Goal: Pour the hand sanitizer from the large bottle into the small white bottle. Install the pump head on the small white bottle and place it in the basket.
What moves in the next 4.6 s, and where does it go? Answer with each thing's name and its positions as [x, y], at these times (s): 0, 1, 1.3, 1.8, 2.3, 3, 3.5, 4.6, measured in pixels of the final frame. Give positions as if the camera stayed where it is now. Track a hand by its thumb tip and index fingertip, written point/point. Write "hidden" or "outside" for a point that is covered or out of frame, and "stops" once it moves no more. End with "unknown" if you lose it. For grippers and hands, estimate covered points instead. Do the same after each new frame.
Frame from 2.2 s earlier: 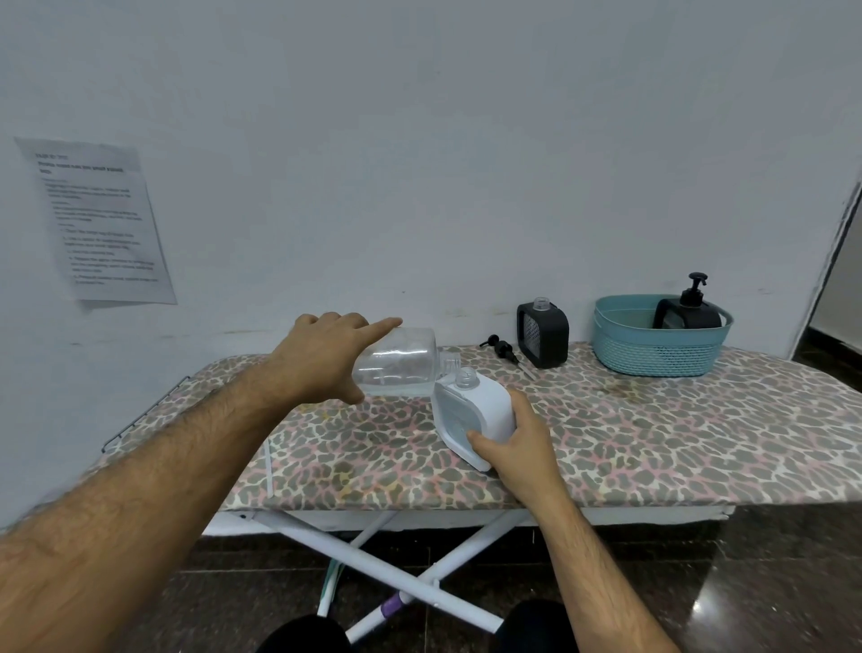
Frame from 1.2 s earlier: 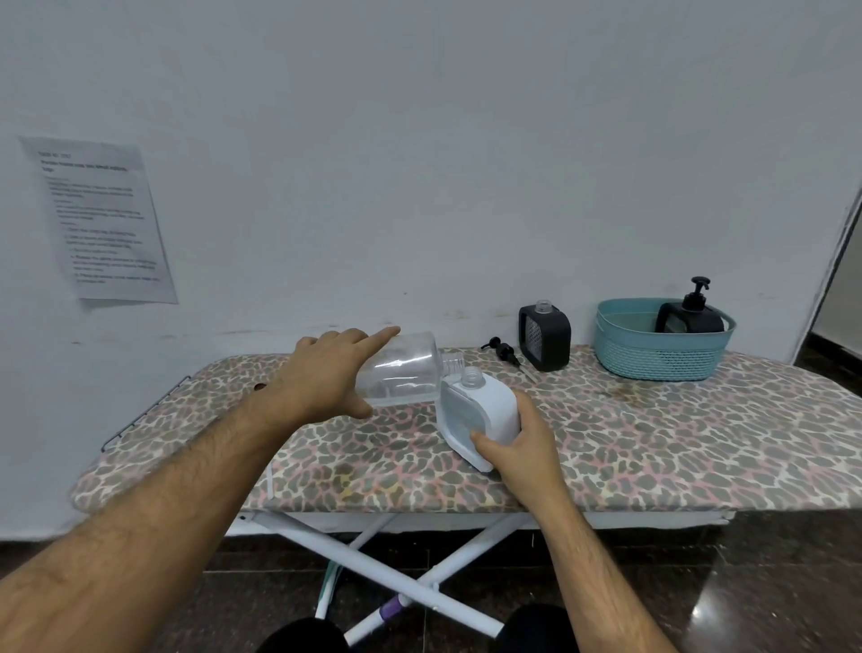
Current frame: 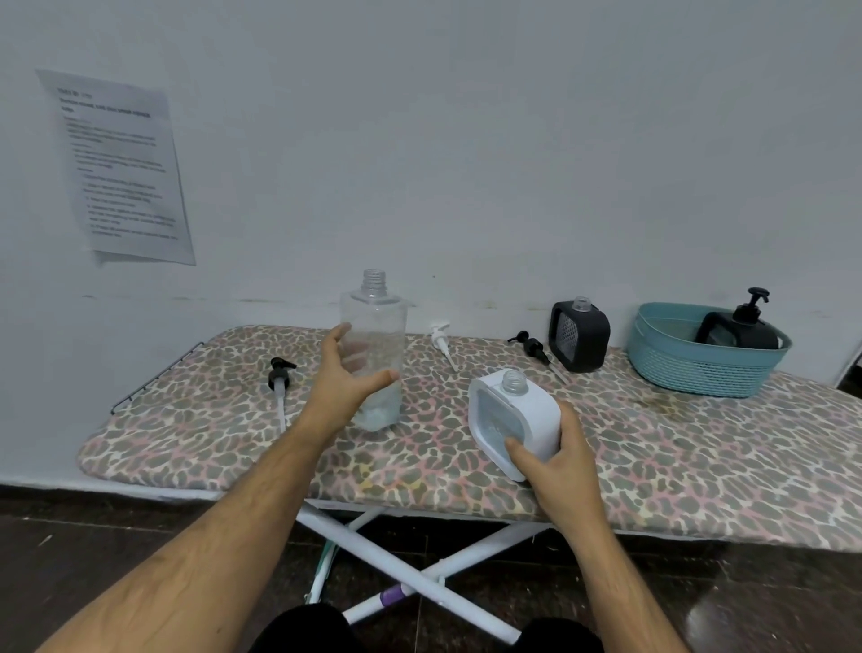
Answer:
large clear plastic bottle: [374, 355] [352, 353] stops
small white square bottle: [513, 424] [500, 416] [495, 416] [455, 417] [444, 411] stops
white pump head: [442, 342] [442, 342] [442, 342] [442, 342] [442, 342] [438, 340] [442, 336] [449, 285]
left hand: [396, 372]/[353, 325] [380, 367]/[304, 333] [371, 380]/[352, 363] [459, 423]/[434, 370] [445, 415]/[420, 380] [445, 425]/[425, 381] stops
right hand: [507, 440]/[535, 398] [502, 436]/[523, 389] [501, 437]/[522, 391] [470, 440]/[479, 389] [480, 362]/[478, 338] [439, 324]/[452, 342] [434, 336]/[451, 341] [450, 292]/[448, 282]

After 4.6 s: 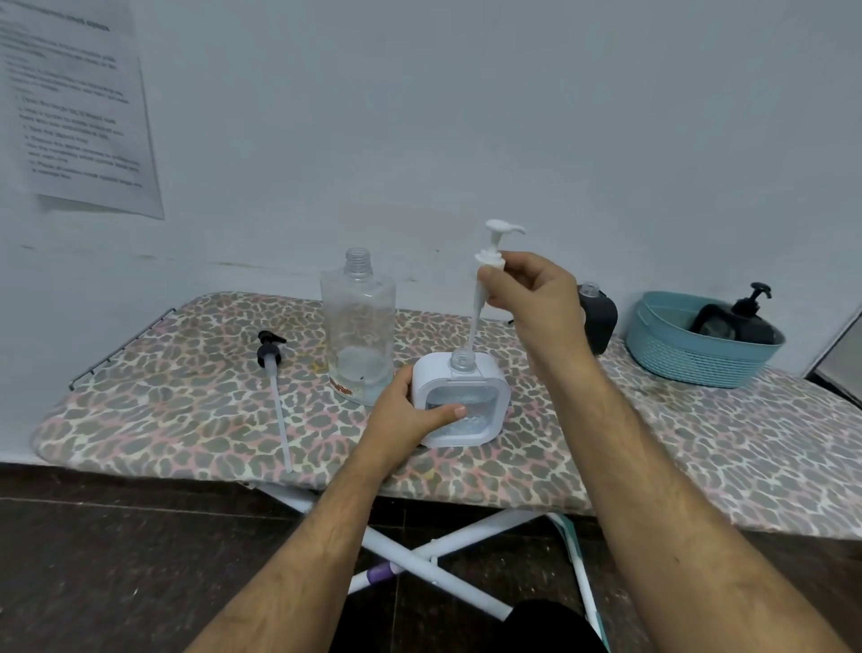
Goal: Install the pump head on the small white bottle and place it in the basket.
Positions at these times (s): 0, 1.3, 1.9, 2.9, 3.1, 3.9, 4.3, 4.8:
white pump head: [488, 265] [468, 345] stops
right hand: [483, 273]/[484, 261] [458, 362]/[465, 345] [477, 349]/[498, 282] [454, 355]/[466, 308] [462, 355]/[450, 339] [456, 354]/[466, 345] [460, 361]/[470, 319] [458, 358]/[489, 295]

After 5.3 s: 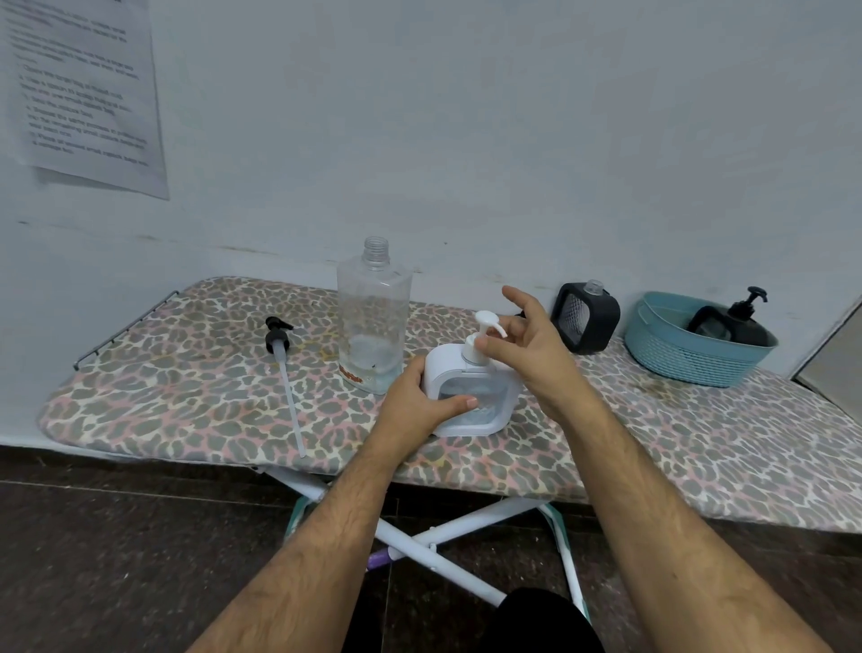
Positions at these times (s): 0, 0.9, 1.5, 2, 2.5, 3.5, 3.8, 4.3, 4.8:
left hand: [477, 401]/[451, 359] [476, 401]/[451, 358] [475, 401]/[450, 359] [475, 401]/[450, 358] [476, 403]/[448, 359] [479, 401]/[446, 364] [478, 401]/[446, 365] [479, 405]/[450, 365] [451, 406]/[435, 357]
right hand: [474, 345]/[499, 291] [471, 349]/[483, 300] [472, 352]/[486, 290] [476, 351]/[459, 336] [472, 354]/[466, 336] [468, 343]/[467, 336] [470, 345]/[471, 342] [472, 353]/[471, 332] [497, 398]/[497, 351]

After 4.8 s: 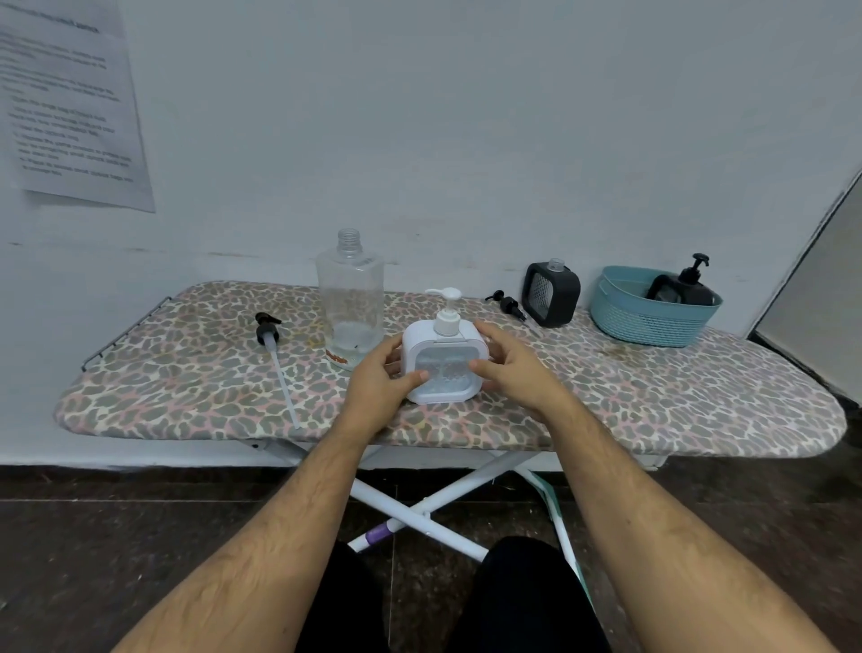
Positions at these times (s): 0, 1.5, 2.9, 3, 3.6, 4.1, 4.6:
small white square bottle: [444, 361] [672, 273] [642, 282] [642, 283] [647, 288] stops
white pump head: [447, 318] [691, 230] [643, 261] [644, 262] [660, 267] stops
left hand: [427, 375]/[411, 334] [631, 305]/[618, 276] [609, 319]/[629, 282] [608, 319]/[629, 282] [607, 319]/[628, 282] [608, 321]/[631, 281] [600, 314]/[602, 284]
right hand: [467, 365]/[466, 325] [684, 277]/[705, 265] [637, 291]/[668, 288] [639, 290]/[668, 288] [649, 299]/[667, 291] [656, 287]/[663, 276] [659, 288]/[654, 294]

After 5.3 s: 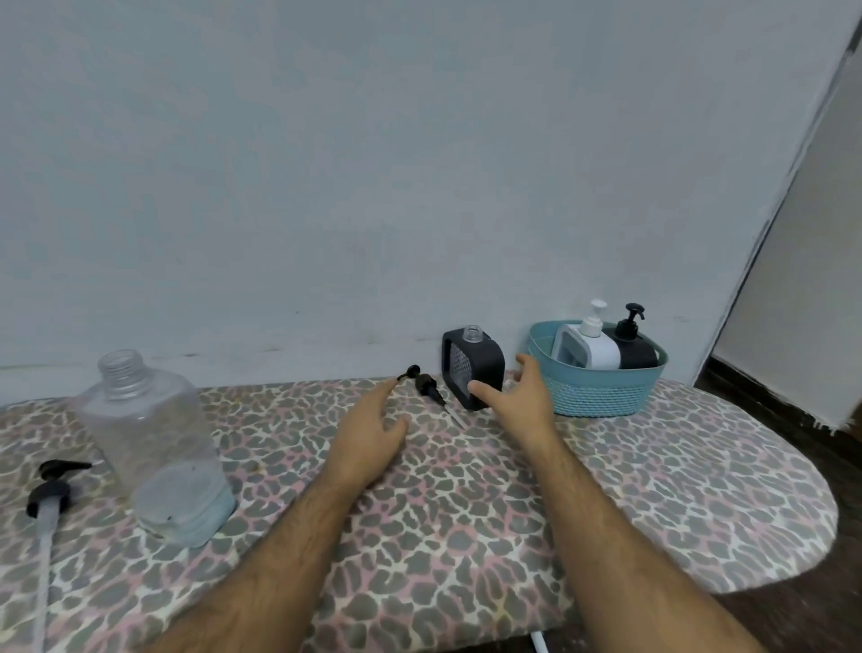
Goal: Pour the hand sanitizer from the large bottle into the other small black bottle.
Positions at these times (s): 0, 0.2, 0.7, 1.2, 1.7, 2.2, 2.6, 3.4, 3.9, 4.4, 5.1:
large clear plastic bottle: [158, 451] [158, 451] [158, 451] [158, 451] [158, 451] [161, 455] [183, 448] [228, 474] [235, 489] [218, 475] [218, 450]
small black square bottle: [473, 368] [472, 366] [470, 404] [353, 516] [337, 537] [347, 526] [350, 524] [365, 526] stops
left hand: [405, 413]/[392, 371] [403, 423]/[386, 383] [388, 526]/[356, 443] outside/[220, 527] [164, 577]/[126, 537] [219, 492]/[131, 439] [230, 483]/[125, 431] [248, 558]/[167, 441] [240, 567]/[201, 434] [224, 540]/[207, 408] [205, 515]/[224, 386]
right hand: [470, 381]/[517, 355] [461, 377]/[490, 363] [465, 418]/[487, 401] [356, 528]/[381, 489] [337, 556]/[363, 504] [340, 566]/[370, 508] [340, 563]/[387, 480] [357, 550]/[394, 496] [366, 551]/[396, 503] [359, 556]/[386, 507] [360, 556]/[388, 503]

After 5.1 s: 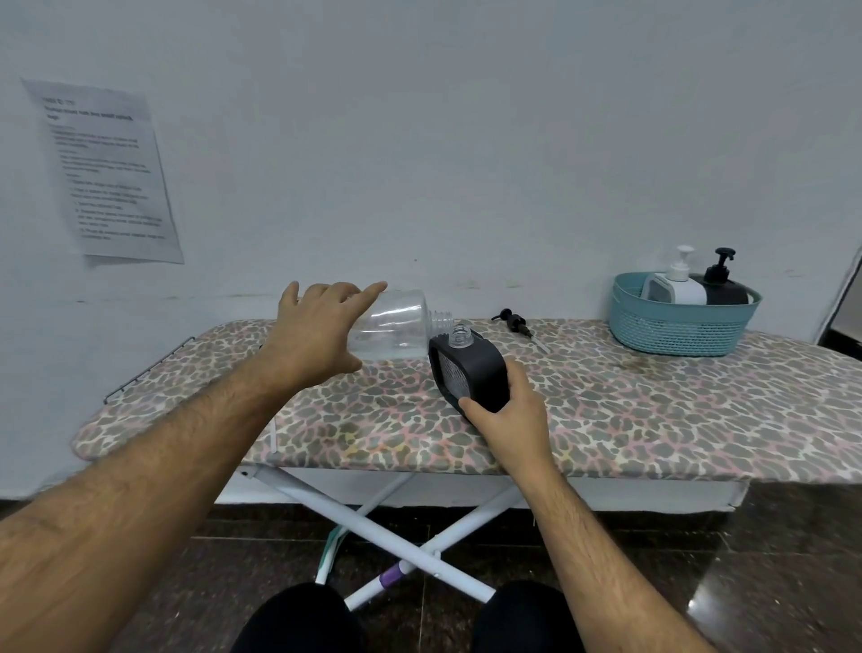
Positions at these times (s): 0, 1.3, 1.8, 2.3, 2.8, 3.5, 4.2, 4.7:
left hand: [365, 357]/[380, 273] [362, 345]/[389, 267] stops

